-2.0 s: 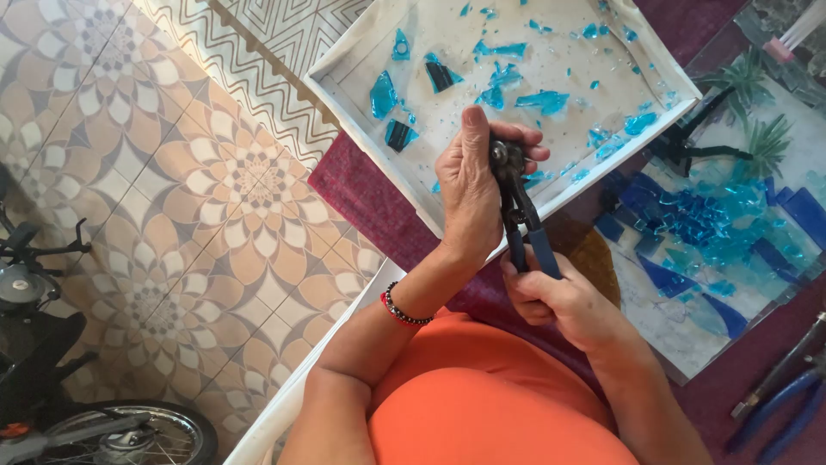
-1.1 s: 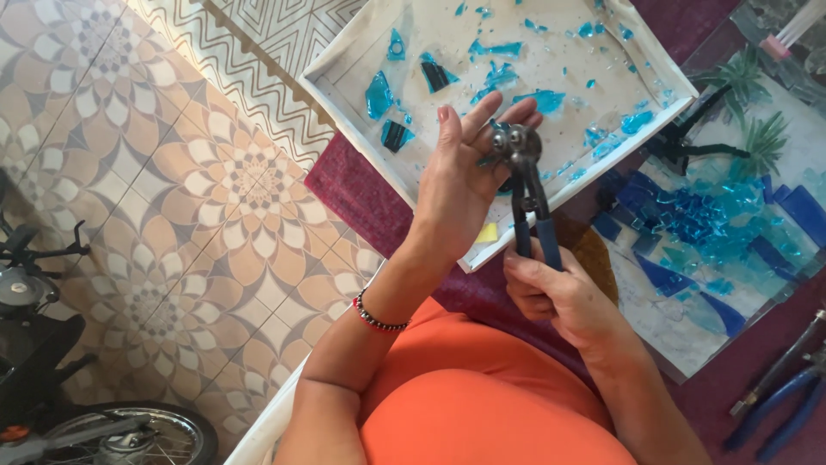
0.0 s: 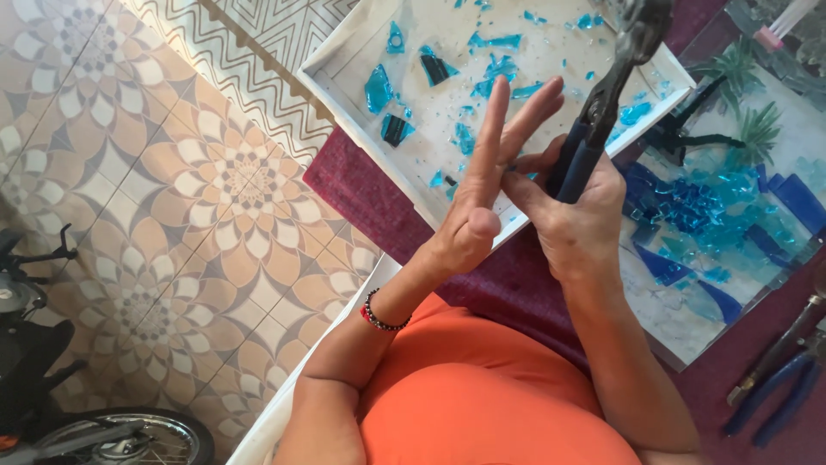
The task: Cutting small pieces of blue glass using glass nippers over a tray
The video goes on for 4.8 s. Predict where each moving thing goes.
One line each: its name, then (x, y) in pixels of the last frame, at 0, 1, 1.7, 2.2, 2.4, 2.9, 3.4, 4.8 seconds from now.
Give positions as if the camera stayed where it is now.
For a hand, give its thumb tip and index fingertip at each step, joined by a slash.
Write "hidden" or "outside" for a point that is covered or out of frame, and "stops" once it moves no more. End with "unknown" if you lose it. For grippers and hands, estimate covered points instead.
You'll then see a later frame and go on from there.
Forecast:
glass nippers with dark blue handles: (601, 106) (711, 114) (800, 212) (743, 192) (730, 179) (767, 160) (707, 120) (535, 193)
tiny blue glass fragment: (505, 167) (524, 171) (672, 215) hidden hidden hidden hidden hidden
small blue glass shard: hidden hidden hidden hidden hidden (496, 147) (504, 140) (491, 120)
left hand: (478, 222)/(501, 83) (526, 187)/(518, 171) (668, 223)/(667, 215) (502, 174)/(518, 155) (452, 157)/(444, 156) (495, 158)/(483, 158) (503, 159)/(502, 152) (493, 137)/(492, 114)
right hand: (503, 174)/(539, 164) (570, 156)/(598, 158) (741, 211)/(778, 197) (681, 218)/(702, 187) (656, 213)/(674, 176) (642, 218)/(654, 177) (594, 212)/(601, 185) (523, 273)/(508, 250)

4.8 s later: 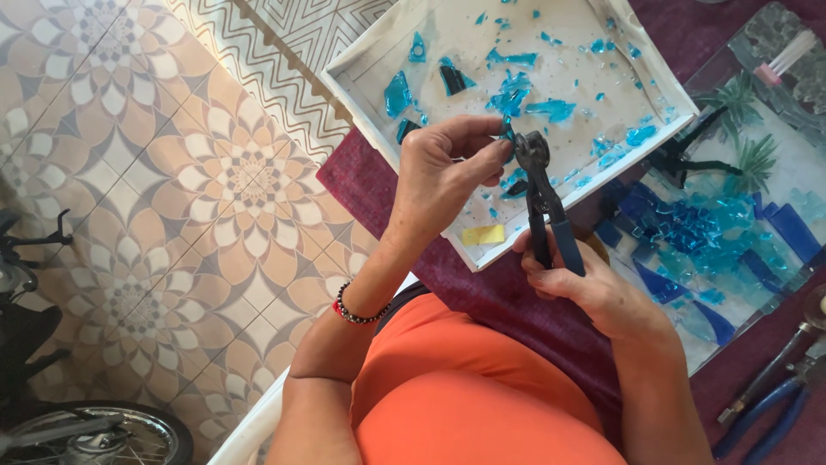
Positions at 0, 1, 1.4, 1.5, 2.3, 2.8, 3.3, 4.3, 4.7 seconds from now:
right hand: (529, 279)/(514, 256) (534, 282)/(530, 273) (520, 277)/(518, 265) stops

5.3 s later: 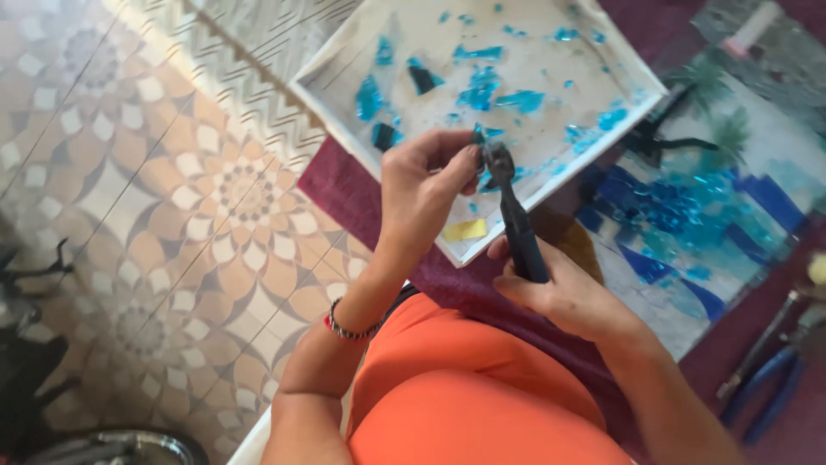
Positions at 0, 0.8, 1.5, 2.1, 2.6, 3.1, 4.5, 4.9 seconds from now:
glass nippers with dark blue handles: (514, 214) (518, 223) (520, 212) (519, 205) (543, 208) (534, 217) (525, 217) (525, 218)
small blue glass shard: (479, 137) (459, 162) (460, 151) (471, 146) (485, 148) (487, 158) stops
left hand: (473, 151)/(478, 139) (457, 175)/(459, 162) (458, 160)/(461, 149) (466, 154)/(469, 134) (476, 149)/(483, 141) (482, 163)/(488, 144) stops
right hand: (492, 283)/(495, 271) (510, 260)/(516, 273) (506, 246)/(532, 271) (514, 261)/(511, 268) (538, 271)/(523, 264) (531, 281)/(516, 259) (518, 285)/(511, 269) (520, 292)/(513, 282)

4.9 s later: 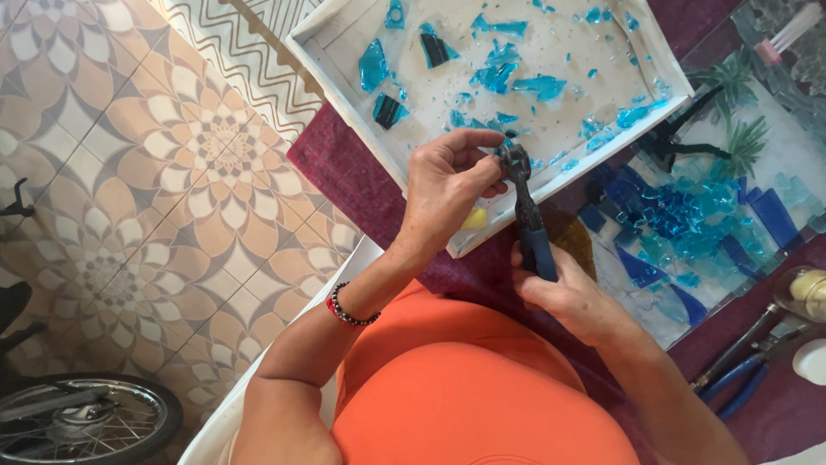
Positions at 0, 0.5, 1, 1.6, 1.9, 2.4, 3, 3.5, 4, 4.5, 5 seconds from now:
glass nippers with dark blue handles: (528, 214) (527, 213) (527, 213) (528, 213) (529, 214) (532, 210) (530, 211) (528, 210) (544, 205) (547, 205) (550, 205)
small blue glass shard: (501, 152) (499, 152) (498, 151) (498, 154) (499, 154) (502, 150) (503, 151) (503, 150) (507, 145) (503, 144) (504, 131)
left hand: (496, 161)/(504, 138) (496, 160)/(503, 137) (492, 159)/(499, 139) (493, 160)/(501, 142) (493, 160)/(503, 144) (498, 161)/(505, 138) (496, 165)/(507, 141) (494, 165)/(506, 139) (500, 157)/(508, 132) (501, 148)/(503, 130) (511, 141)/(515, 114)
right hand: (515, 290)/(509, 278) (507, 283)/(513, 272) (515, 290)/(509, 278) (515, 284)/(512, 278) (512, 283)/(513, 275) (515, 277)/(516, 269) (519, 294)/(515, 277) (512, 276)/(520, 277) (527, 278)/(521, 256) stops

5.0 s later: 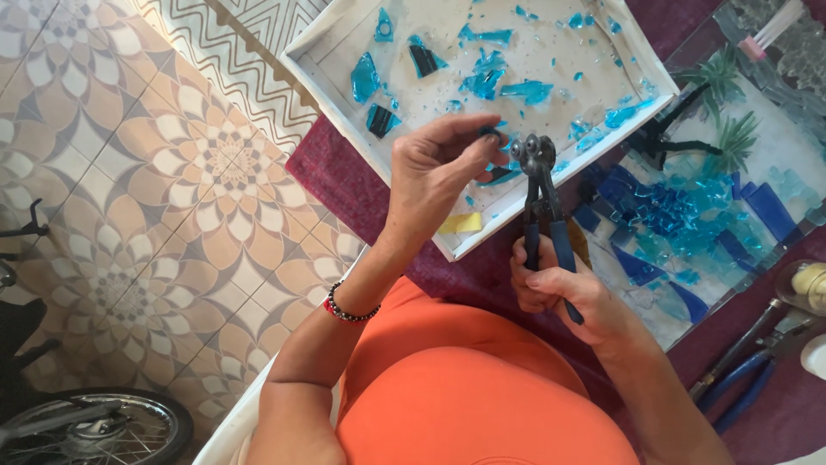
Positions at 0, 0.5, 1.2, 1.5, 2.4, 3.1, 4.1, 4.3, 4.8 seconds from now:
glass nippers with dark blue handles: (542, 205) (545, 205) (550, 207) (552, 205) (528, 215) (552, 224) (528, 218) (533, 211) (526, 220)
small blue glass shard: (490, 134) (498, 134) (505, 145) (499, 143) (495, 156) (509, 167) (484, 162) (489, 159) (487, 166)
left hand: (497, 144)/(500, 117) (502, 149)/(495, 125) (504, 151)/(499, 133) (495, 146)/(491, 134) (496, 167)/(498, 148) (509, 180)/(516, 158) (485, 168)/(489, 149) (486, 172)/(482, 140) (490, 178)/(491, 158)
right hand: (526, 281)/(511, 255) (528, 283)/(513, 255) (526, 288)/(514, 256) (529, 287)/(513, 252) (518, 292)/(511, 271) (524, 266)/(541, 277) (514, 261)/(539, 280) (519, 261)/(535, 276) (514, 279)/(532, 294)

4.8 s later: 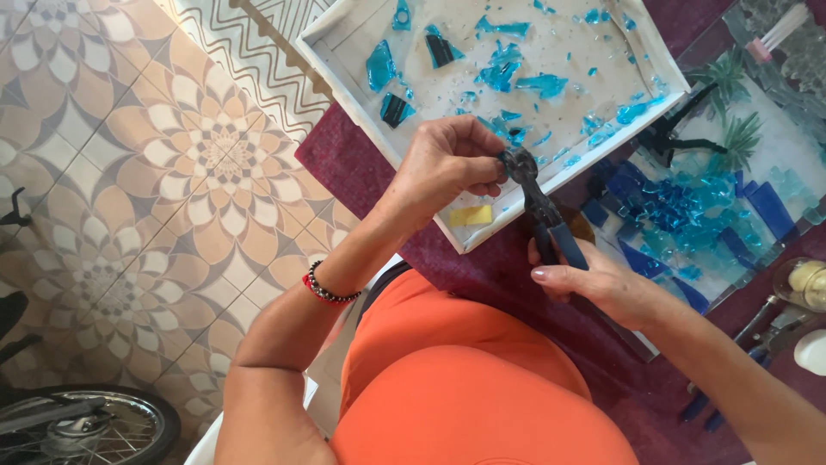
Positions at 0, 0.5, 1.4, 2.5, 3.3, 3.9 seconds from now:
glass nippers with dark blue handles: (541, 212) (540, 208) (536, 211) (555, 213) (555, 209) (572, 202)
left hand: (506, 169)/(507, 150) (501, 166)/(504, 148) (496, 165)/(507, 143) (503, 176)/(520, 153) (502, 172)/(520, 131) (510, 155)/(513, 141)
right hand: (528, 271)/(545, 286) (534, 275)/(538, 275) (525, 276)/(534, 277) (533, 256)/(546, 279) (538, 249)/(556, 273) (549, 253)/(548, 256)

